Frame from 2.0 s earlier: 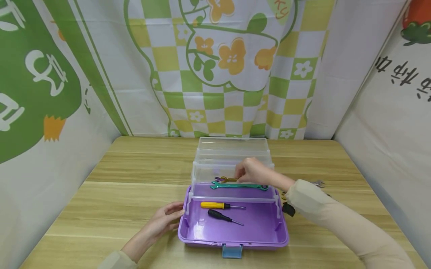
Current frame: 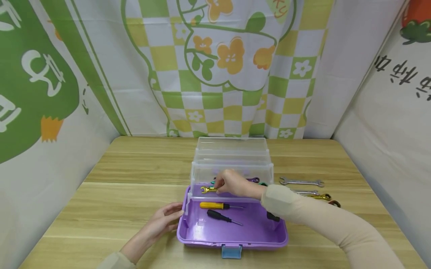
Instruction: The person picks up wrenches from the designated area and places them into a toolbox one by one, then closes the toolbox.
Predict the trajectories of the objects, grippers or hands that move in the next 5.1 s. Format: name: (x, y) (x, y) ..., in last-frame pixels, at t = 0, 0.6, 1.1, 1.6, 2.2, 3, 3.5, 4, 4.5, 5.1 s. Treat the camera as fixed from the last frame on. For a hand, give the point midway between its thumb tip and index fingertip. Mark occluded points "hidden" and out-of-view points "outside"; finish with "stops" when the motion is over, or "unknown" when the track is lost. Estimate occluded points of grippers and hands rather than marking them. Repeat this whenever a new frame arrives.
right hand: (210, 190) (210, 190) (210, 189) (210, 189) (218, 187) (238, 183) (256, 182) (273, 184) (285, 192) (291, 200)

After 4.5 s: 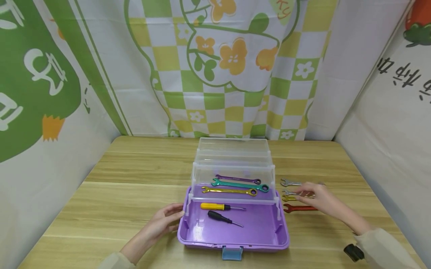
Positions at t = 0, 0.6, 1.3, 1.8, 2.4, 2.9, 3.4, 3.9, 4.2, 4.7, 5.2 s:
right hand: (287, 193) (293, 201) (293, 207) (292, 207) (293, 206) (292, 206) (293, 208) (295, 210) (294, 210) (295, 209) (298, 205)

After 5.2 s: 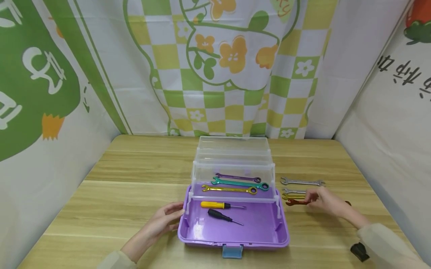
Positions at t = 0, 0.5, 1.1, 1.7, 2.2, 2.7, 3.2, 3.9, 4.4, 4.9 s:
red ratchet wrench: (317, 203) (316, 198) (314, 189) (301, 182) (284, 180) (267, 178) (253, 177) (242, 181) (240, 186) (239, 192)
right hand: (298, 203) (296, 198) (292, 190) (279, 184) (264, 182) (249, 180) (236, 178) (225, 181) (223, 185) (222, 191)

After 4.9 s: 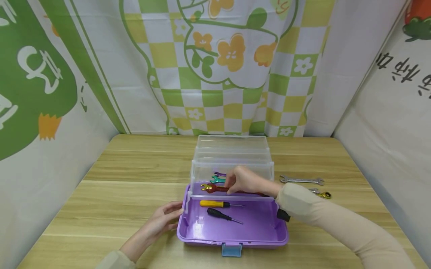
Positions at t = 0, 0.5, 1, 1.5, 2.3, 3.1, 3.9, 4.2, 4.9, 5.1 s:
right hand: (221, 190) (219, 193) (218, 193) (219, 192) (222, 188) (245, 184) (275, 183) (284, 185) (288, 190) (288, 191)

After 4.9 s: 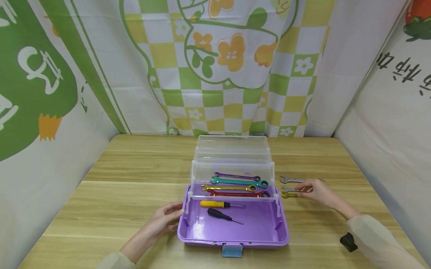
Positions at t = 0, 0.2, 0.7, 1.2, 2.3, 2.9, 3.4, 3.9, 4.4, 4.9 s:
gold ratchet wrench: (306, 195) (306, 195) (306, 195) (306, 195) (307, 196) (308, 197) (307, 187) (303, 171) (295, 160) (281, 156)
right hand: (289, 190) (289, 191) (288, 193) (288, 194) (287, 194) (288, 196) (289, 186) (287, 170) (278, 158) (265, 154)

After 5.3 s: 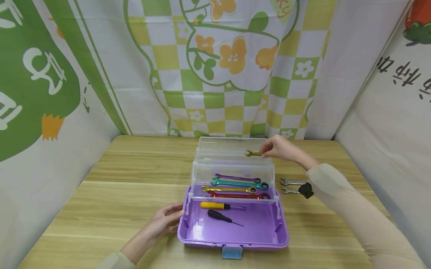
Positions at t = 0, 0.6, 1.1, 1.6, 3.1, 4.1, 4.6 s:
gold ratchet wrench: (270, 155) (257, 155) (246, 156) (239, 160) (237, 163) stops
right hand: (254, 155) (241, 154) (230, 155) (223, 159) (221, 162) (227, 156) (238, 152)

